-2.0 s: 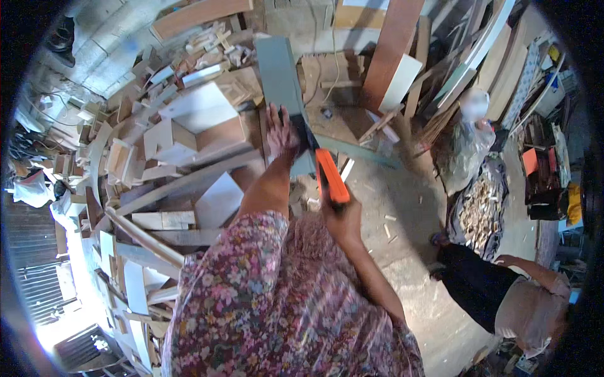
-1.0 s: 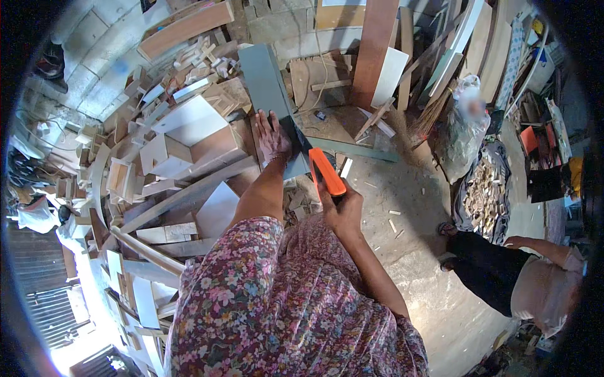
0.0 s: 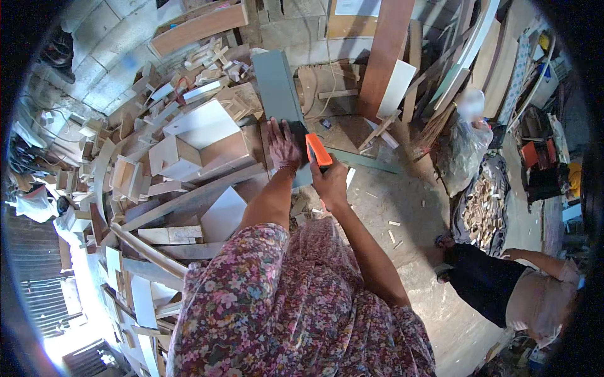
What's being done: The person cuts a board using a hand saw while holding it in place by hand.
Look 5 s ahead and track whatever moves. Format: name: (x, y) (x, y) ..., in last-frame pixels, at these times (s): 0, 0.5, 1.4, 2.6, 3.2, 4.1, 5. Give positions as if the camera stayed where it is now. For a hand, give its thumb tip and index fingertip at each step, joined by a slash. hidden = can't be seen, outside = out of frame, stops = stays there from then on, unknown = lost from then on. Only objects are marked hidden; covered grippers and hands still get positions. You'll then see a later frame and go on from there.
hand saw with orange handle: (315, 147) (324, 165) (316, 149) (325, 169) (322, 158) (324, 160) (333, 183)
left hand: (293, 137)/(282, 120) (293, 133)/(286, 117) (291, 141)/(280, 124) (290, 130)/(288, 111) (290, 129)/(287, 111) (293, 129)/(288, 111) (285, 128)/(281, 111)
right hand: (312, 161)/(318, 158) (323, 185)/(327, 182) (313, 165)/(318, 160) (323, 187)/(328, 186) (316, 179)/(321, 175) (320, 179)/(325, 175) (327, 206)/(330, 200)

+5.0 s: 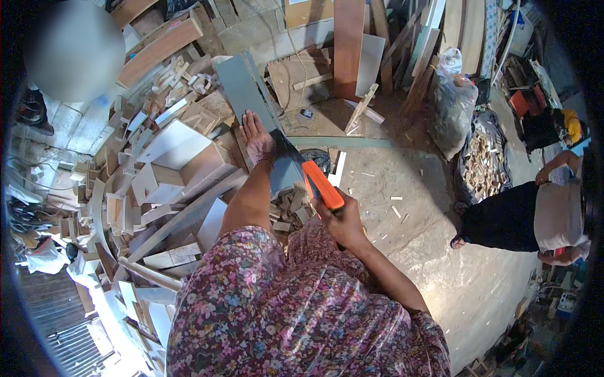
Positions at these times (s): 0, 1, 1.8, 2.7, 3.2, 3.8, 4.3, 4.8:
hand saw with orange handle: (313, 174) (297, 152) (298, 156) (297, 147) (297, 147) (304, 165) (293, 150) (299, 156)
left hand: (260, 129)/(253, 112) (261, 129)/(255, 114) (267, 142)/(259, 128) (271, 137)/(263, 122) (274, 145)/(264, 127) (270, 144)/(264, 127) (268, 138)/(260, 124) (268, 138)/(261, 121)
right hand: (312, 199)/(314, 193) (297, 173)/(302, 167) (296, 174)/(300, 167) (293, 163)/(298, 161) (297, 160)/(301, 162) (304, 186)/(307, 179) (291, 167)/(296, 163) (299, 178)/(302, 173)

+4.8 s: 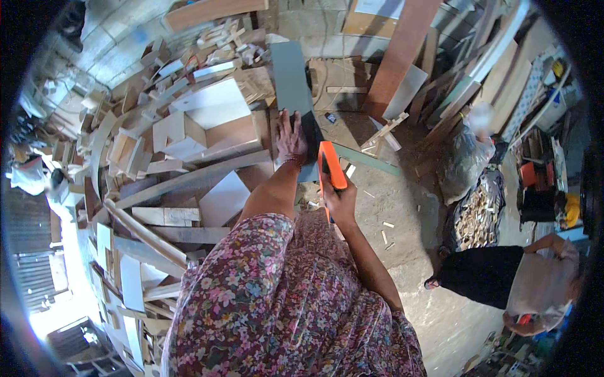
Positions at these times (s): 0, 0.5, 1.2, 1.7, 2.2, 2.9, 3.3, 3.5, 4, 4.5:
hand saw with orange handle: (328, 157) (333, 158) (325, 155) (324, 151) (326, 150) (319, 146) (321, 151) (322, 153) (321, 149) (337, 167)
left hand: (298, 131)/(297, 112) (300, 136)/(298, 117) (297, 132)/(295, 114) (297, 129)/(294, 111) (303, 141)/(297, 124) (303, 142)/(295, 118) (300, 142)/(291, 122) (303, 148)/(295, 128) (299, 136)/(291, 120) (299, 139)/(290, 122)
right hand: (322, 178)/(325, 175) (328, 174)/(333, 173) (321, 171)/(324, 166) (318, 165)/(323, 162) (318, 166)/(325, 161) (310, 163)/(324, 163) (313, 166)/(326, 166) (313, 169)/(324, 167) (313, 166)/(324, 163) (332, 185)/(343, 179)

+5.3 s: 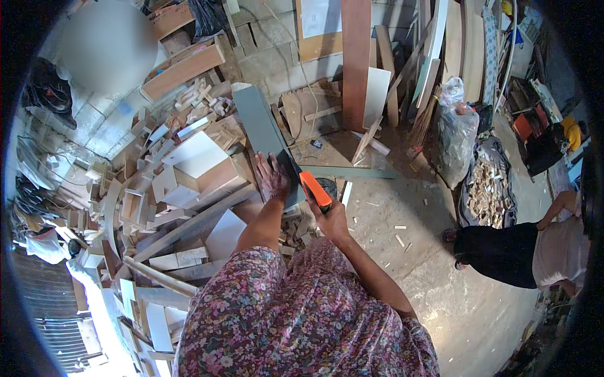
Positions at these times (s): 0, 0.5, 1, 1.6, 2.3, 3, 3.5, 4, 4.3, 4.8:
hand saw with orange handle: (310, 183) (302, 183) (316, 179) (305, 176) (306, 175) (309, 189) (307, 184) (313, 182) (306, 178) (317, 193)
left hand: (281, 167)/(271, 154) (282, 166)/(268, 154) (282, 166)/(272, 155) (281, 167)/(267, 153) (278, 161)/(261, 152) (271, 148)/(260, 133) stops
right hand: (311, 202)/(315, 197) (299, 205)/(311, 196) (316, 190)/(323, 189) (302, 196)/(312, 189) (305, 192)/(313, 185) (312, 215)/(317, 211) (311, 207)/(315, 204) (319, 200)/(325, 197) (307, 199)/(314, 195) (322, 218)/(325, 212)

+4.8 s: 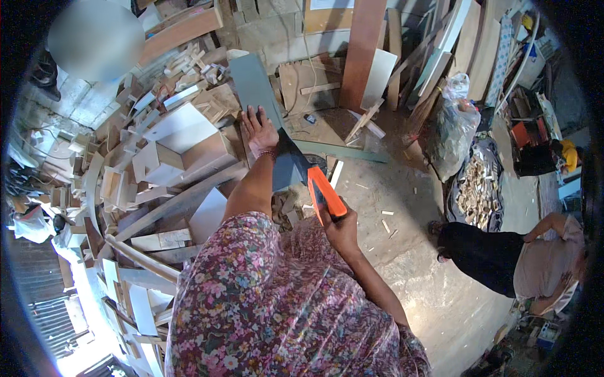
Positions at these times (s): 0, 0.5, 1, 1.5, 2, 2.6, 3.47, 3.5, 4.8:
hand saw with orange handle: (316, 179) (310, 173) (305, 150) (312, 170) (305, 162) (312, 177) (304, 156) (304, 158) (293, 139)
left hand: (270, 122)/(260, 107) (272, 122)/(262, 107) (275, 125)/(258, 111) (271, 119)/(256, 106) (267, 123)/(253, 112) (272, 140)/(258, 127) (277, 144)/(263, 130) (276, 145)/(262, 132) (276, 139)/(263, 124)
right hand: (319, 207)/(323, 200) (314, 201)/(320, 191) (304, 163)/(311, 159) (312, 192)/(319, 186) (306, 186)/(312, 179) (313, 202)/(319, 194) (305, 176)/(310, 171) (305, 176)/(310, 170) (289, 153)/(297, 150)

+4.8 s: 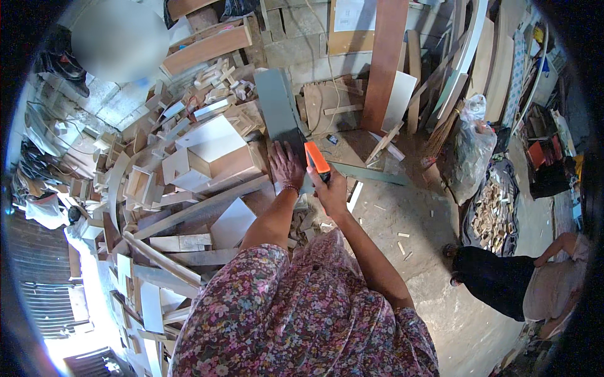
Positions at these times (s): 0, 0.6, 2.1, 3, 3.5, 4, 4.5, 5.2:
hand saw with orange handle: (314, 156) (325, 177) (324, 187) (323, 187) (311, 178) (317, 167) (318, 164) (316, 171)
right hand: (309, 169)/(317, 167) (321, 197)/(326, 192) (324, 210)/(328, 205) (323, 210)/(328, 206) (309, 196)/(317, 187) (316, 190)/(321, 184) (317, 182)/(322, 178) (312, 197)/(320, 188)

